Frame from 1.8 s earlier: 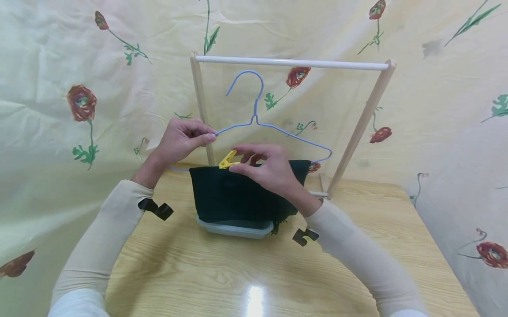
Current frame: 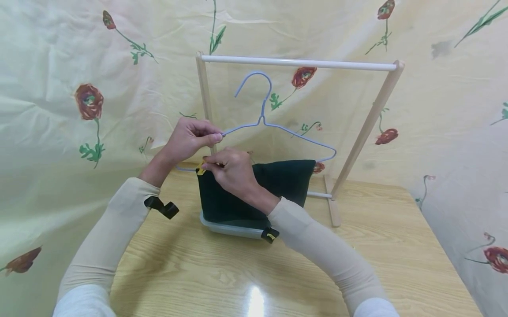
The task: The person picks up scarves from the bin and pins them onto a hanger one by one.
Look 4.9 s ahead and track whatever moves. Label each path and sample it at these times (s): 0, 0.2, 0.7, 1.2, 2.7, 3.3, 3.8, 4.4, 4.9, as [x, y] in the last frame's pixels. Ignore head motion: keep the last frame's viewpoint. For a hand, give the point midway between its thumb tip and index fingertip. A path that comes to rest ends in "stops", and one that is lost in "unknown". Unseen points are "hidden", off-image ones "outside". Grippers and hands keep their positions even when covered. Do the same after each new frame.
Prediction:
blue wire hanger: [262, 121] [263, 121] [261, 121] [258, 120] [249, 114] stops
dark green scarf: [256, 193] [256, 192] [255, 195] [253, 195] [246, 187] stops
yellow clothespin: [202, 167] [202, 167] [203, 165] [199, 167] [191, 160] stops
left hand: [229, 137] [230, 137] [228, 138] [226, 137] [217, 130] stops
right hand: [210, 163] [210, 164] [208, 166] [214, 167] [320, 176] [354, 204] [362, 227] [360, 245] [357, 248]

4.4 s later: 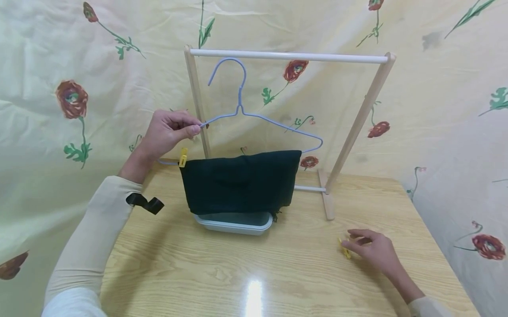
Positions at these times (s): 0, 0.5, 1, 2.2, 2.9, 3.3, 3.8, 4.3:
yellow clothespin: [345, 248] [345, 247] [343, 244] [351, 229] [349, 215] [343, 200] [334, 181] [325, 163]
right hand: [354, 237] [351, 241] [347, 242] [357, 228] [359, 213] [354, 199] [347, 182] [340, 162]

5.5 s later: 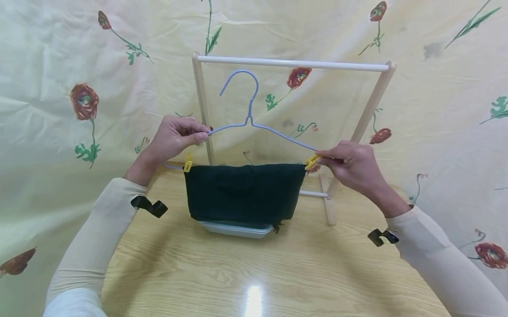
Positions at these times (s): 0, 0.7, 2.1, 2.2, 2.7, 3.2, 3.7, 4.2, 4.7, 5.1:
blue wire hanger: [249, 121] [249, 123] [248, 124] [249, 125] [250, 126] [252, 126] [256, 125] [257, 127] [258, 126] [264, 121]
dark green scarf: [243, 193] [242, 194] [243, 196] [243, 196] [245, 196] [246, 197] [251, 195] [251, 196] [253, 196] [258, 194]
yellow clothespin: [188, 164] [187, 164] [188, 166] [188, 166] [190, 167] [191, 167] [196, 167] [198, 166] [199, 166] [203, 162]
yellow clothespin: [313, 162] [308, 164] [310, 166] [310, 166] [311, 167] [311, 167] [315, 167] [314, 168] [316, 168] [322, 166]
left hand: [215, 135] [214, 137] [214, 138] [215, 138] [216, 139] [219, 140] [224, 141] [226, 142] [227, 142] [220, 134]
right hand: [327, 158] [318, 164] [318, 142] [312, 141] [292, 141] [292, 146] [295, 142] [295, 143] [296, 141] [303, 137]

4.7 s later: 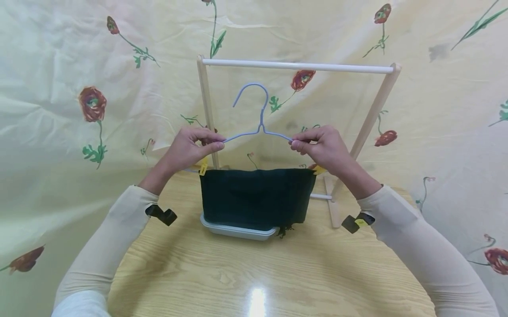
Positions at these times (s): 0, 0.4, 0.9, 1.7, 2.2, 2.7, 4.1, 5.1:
blue wire hanger: [261, 128] [267, 123] [286, 111] [324, 97] [343, 93] [359, 84] [326, 86] [314, 104]
dark green scarf: [256, 197] [261, 195] [275, 189] [306, 179] [320, 179] [332, 171] [311, 161] [301, 172]
yellow clothespin: [203, 167] [207, 164] [221, 151] [254, 131] [269, 126] [285, 112] [275, 109] [268, 120]
yellow clothespin: [320, 170] [326, 168] [345, 163] [385, 162] [402, 165] [413, 162] [370, 153] [353, 167]
left hand: [230, 144] [224, 135] [208, 122] [216, 129] [223, 132] stops
right hand: [299, 143] [306, 139] [325, 130] [364, 122] [380, 121] [392, 114] [356, 110] [343, 128]

